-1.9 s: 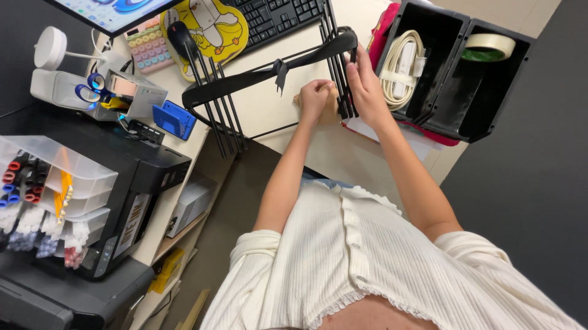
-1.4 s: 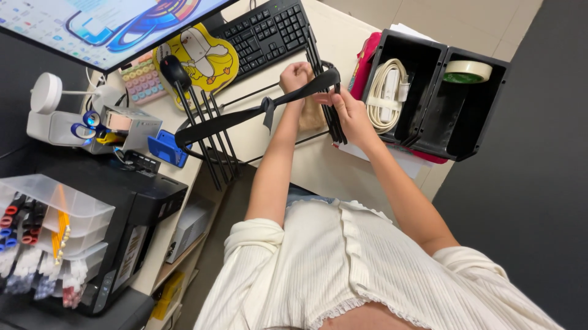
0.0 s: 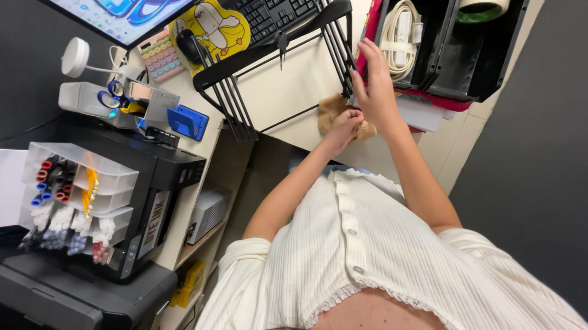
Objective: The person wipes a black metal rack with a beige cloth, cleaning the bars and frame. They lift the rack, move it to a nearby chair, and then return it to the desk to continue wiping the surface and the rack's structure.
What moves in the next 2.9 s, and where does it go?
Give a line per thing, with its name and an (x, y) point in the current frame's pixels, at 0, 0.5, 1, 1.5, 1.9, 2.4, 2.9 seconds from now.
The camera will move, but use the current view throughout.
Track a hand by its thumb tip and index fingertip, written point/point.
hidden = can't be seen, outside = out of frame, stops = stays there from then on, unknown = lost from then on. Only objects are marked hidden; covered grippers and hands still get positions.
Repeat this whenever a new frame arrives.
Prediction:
black metal rack with tied strap: (278, 73) (278, 73) (278, 73) (287, 79) (296, 118) (288, 233) outside
beige cloth: (338, 116) (349, 116) (341, 116) (360, 127) stops
left hand: (361, 116)/(363, 115) (334, 127)/(332, 118) (276, 157)/(282, 157) (235, 115)/(216, 102) (238, 155)/(221, 148) (246, 271)/(239, 269) outside
right hand: (354, 72)/(360, 45) (337, 146)/(331, 124) (326, 141)/(323, 128) (353, 51)/(372, 10) (358, 70)/(358, 48) (313, 158)/(303, 143) (265, 317)/(245, 312)

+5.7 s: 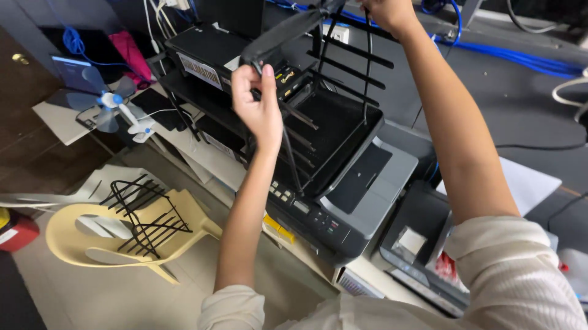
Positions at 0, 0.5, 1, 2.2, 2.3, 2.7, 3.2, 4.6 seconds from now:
black metal rack with tied strap: (320, 92) (315, 87) (330, 77) hidden hidden hidden hidden hidden
black metal wire rack: (147, 218) (147, 218) (147, 218) (147, 218) (147, 218) (147, 218) (279, 230) hidden
left hand: (268, 68)/(263, 73) (270, 65)/(264, 67) (286, 73)/(272, 61) (315, 230)/(314, 213) (307, 235)/(306, 219) (289, 246)/(280, 232) (295, 272)/(282, 262) (391, 257)/(392, 252)
right hand: (362, 2)/(362, 6) (354, 20)/(356, 20) unknown

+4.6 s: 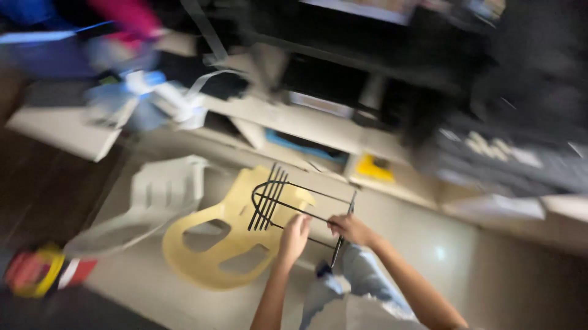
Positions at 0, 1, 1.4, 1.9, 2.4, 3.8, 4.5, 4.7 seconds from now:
black metal wire rack: (303, 213) outside outside outside outside hidden hidden hidden
left hand: (308, 222)/(309, 219) outside outside outside outside outside outside outside
right hand: (335, 226)/(331, 226) outside outside outside outside outside outside outside

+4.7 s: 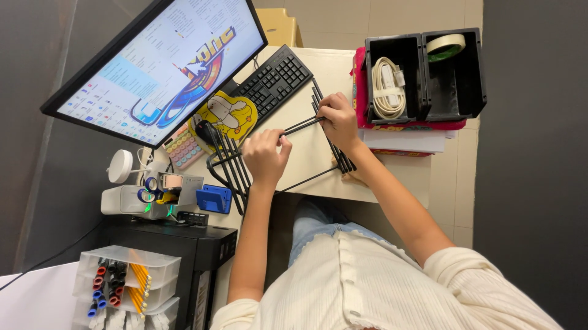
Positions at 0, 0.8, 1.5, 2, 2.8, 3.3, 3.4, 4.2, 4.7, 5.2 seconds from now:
beige cloth: (349, 171) (372, 165) (354, 128) (316, 106) (322, 106) (326, 109) (328, 109) stops
left hand: (283, 138)/(282, 136) (346, 115)/(332, 101) (344, 113)/(330, 100) (332, 116)/(326, 117) (329, 131)/(324, 127) (333, 131)/(325, 125) (336, 132)/(324, 123) (336, 132)/(326, 121) (337, 131)/(327, 120) (335, 130)/(324, 124)
right hand: (324, 118)/(322, 117) (349, 159)/(343, 151) (357, 137)/(358, 131) (327, 112)/(329, 100) (333, 110)/(337, 100) (334, 118)/(341, 105) stops

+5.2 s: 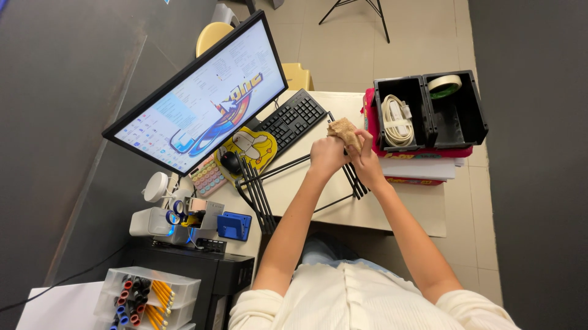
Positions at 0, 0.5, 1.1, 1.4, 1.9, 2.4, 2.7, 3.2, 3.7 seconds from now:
black metal wire rack: (298, 177) (299, 187) (296, 175) (288, 181) (304, 174) (284, 178) (264, 187) (264, 187) (270, 184)
beige cloth: (345, 133) (343, 138) (338, 158) (304, 156) (270, 185) (262, 202) (292, 176) (274, 156) (264, 147)
left hand: (349, 157)/(339, 152) (342, 162)/(329, 138) (290, 182)/(270, 154) (280, 199)/(261, 173) (273, 214)/(261, 190) (256, 219)/(242, 189) (245, 204)/(233, 175) (268, 177)/(246, 154) (278, 178)/(256, 158)
right hand: (350, 146)/(357, 133) (357, 138)/(345, 125) (366, 127)/(357, 134) (321, 149)/(309, 137) (238, 209)/(233, 181) (290, 211)/(278, 205) (312, 172)/(297, 168) (254, 173)/(255, 151) (276, 175)/(268, 154)

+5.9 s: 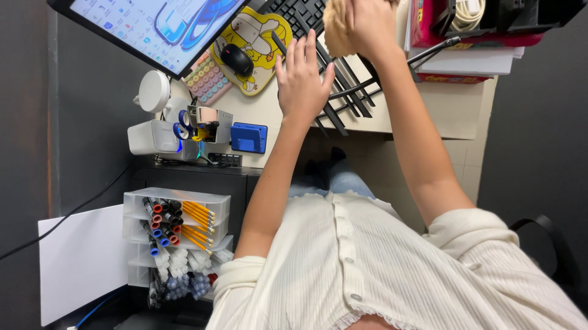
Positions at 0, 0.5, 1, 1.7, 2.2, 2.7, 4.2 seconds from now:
black metal wire rack: (354, 73) (349, 71) (359, 73) (366, 72) (374, 69) (374, 71) (360, 66)
beige cloth: (340, 26) (408, 22) (420, 57) (427, 62) (469, 44) (430, 44) (278, 30)
left hand: (331, 63)/(309, 30) (331, 65)/(310, 33) (333, 66)/(311, 35) (333, 59)/(314, 39) (334, 59)/(318, 41) (333, 59)/(319, 42) (286, 57)/(281, 39)
right hand: (347, 3)/outside (392, 26)/(409, 6) (431, 45)/(429, 35) (407, 59)/(396, 53) outside (508, 10)/outside (284, 51)/(280, 41)

